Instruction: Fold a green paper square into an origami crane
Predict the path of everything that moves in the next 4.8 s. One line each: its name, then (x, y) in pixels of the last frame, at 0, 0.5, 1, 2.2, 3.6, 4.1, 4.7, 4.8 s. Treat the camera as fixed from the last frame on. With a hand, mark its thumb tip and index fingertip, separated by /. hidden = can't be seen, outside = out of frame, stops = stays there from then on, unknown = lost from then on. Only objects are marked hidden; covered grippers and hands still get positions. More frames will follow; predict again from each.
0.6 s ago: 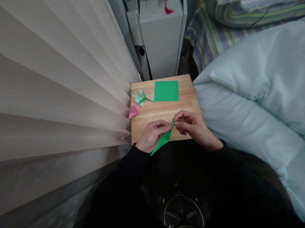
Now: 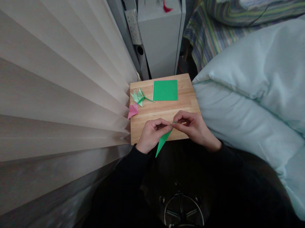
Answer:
green origami crane: (164, 137) (164, 134) (166, 136) (164, 134) (164, 138) (164, 132) (167, 125) (166, 124)
left hand: (176, 127)/(172, 129) (173, 123)/(170, 126) (173, 125)/(169, 129) (173, 123)/(170, 127) (173, 130)/(170, 133) (171, 121)/(168, 125) (170, 122)/(166, 120) (168, 122)/(166, 120)
right hand: (170, 125)/(175, 126) (172, 118)/(174, 121) (170, 125)/(174, 124) (172, 125)/(171, 127) (174, 130)/(175, 134) (172, 124)/(167, 125) (169, 122)/(171, 122) (168, 124)/(172, 125)

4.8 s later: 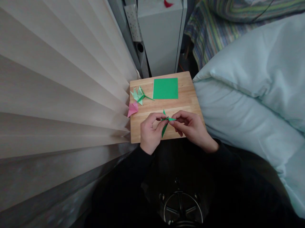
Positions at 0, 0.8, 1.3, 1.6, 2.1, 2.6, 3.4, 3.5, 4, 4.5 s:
green origami crane: (166, 122) (165, 128) (163, 127) (164, 128) (164, 130) (168, 128) stops
left hand: (168, 121)/(166, 118) (166, 118)/(163, 117) (163, 119)/(158, 106) (164, 119)/(164, 114) (169, 120)/(167, 119) (174, 119)/(168, 116) (173, 118)/(170, 115) (174, 118)/(170, 115) (172, 118)/(167, 114) (174, 118)/(170, 119)
right hand: (168, 123)/(172, 123) (171, 119)/(172, 124) (166, 123)/(168, 126) (173, 114)/(174, 115) (168, 122)/(170, 122) (173, 119)/(173, 119) (172, 120)/(175, 121) (172, 120)/(176, 119) (171, 121)/(174, 122) (171, 120)/(176, 125)

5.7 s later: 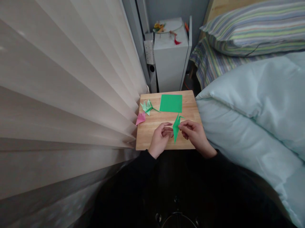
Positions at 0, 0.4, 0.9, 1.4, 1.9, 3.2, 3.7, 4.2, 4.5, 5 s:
left hand: (174, 133)/(172, 125) (177, 133)/(173, 130) (177, 133)/(170, 131) (179, 133)/(175, 133) (179, 135)/(174, 133) (182, 135)/(179, 135) (184, 138)/(179, 136) (179, 132)/(179, 133) (177, 131)/(178, 129) (179, 131)/(179, 132)
right hand: (178, 125)/(179, 128) (175, 129)/(178, 132) (174, 130)/(178, 122) (175, 130)/(178, 129) (174, 130)/(177, 130) (174, 130)/(178, 127) (175, 129)/(180, 126) (179, 124)/(183, 121) (176, 129)/(175, 129) (178, 128)/(178, 133)

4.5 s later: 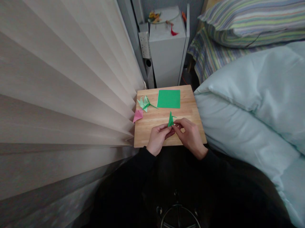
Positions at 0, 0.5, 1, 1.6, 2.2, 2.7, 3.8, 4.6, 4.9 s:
left hand: (175, 127)/(176, 125) (177, 127)/(178, 128) (172, 126)/(172, 128) (174, 127)/(170, 130) (170, 122)/(168, 126) (172, 124)/(170, 127) (168, 122)/(167, 125) (176, 132)/(174, 125) (174, 130)/(171, 125)

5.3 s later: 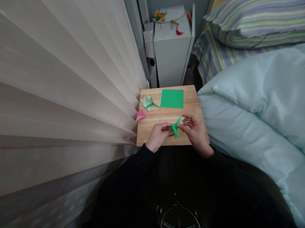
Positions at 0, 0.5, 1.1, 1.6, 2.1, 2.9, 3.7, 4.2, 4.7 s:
green origami crane: (176, 127) (178, 131) (176, 126) (176, 125) (174, 129) (157, 104) (157, 100) stops
left hand: (180, 131)/(177, 129) (181, 132)/(178, 136) (179, 131)/(177, 128) (177, 127)/(175, 124) (177, 129)/(172, 128) (158, 120)/(158, 118) (162, 124)/(163, 122) (172, 121)/(172, 121) unknown
right hand: (176, 125)/(181, 118) (174, 126)/(175, 126) (193, 114)/(189, 116) (176, 124)/(177, 126) (173, 128)/(176, 129) (160, 102)/(159, 103) (168, 108)/(167, 106) (172, 109)/(170, 108) (175, 110)/(176, 103)

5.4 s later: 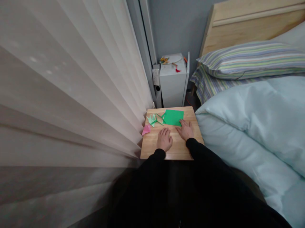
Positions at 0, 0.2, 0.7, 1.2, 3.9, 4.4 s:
green paper square: (173, 118) (173, 117) (173, 118) (174, 117) (187, 123) (181, 123)
left hand: (171, 137)/(171, 131) (170, 137)/(171, 131) (171, 137)/(171, 131) (171, 137)/(171, 130) (169, 129)/(172, 126) (172, 131)/(178, 126)
right hand: (177, 126)/(179, 121) (177, 126)/(178, 123) (180, 126)/(177, 125) (184, 125)/(182, 125) (189, 118)/(189, 119) (184, 121)/(186, 122)

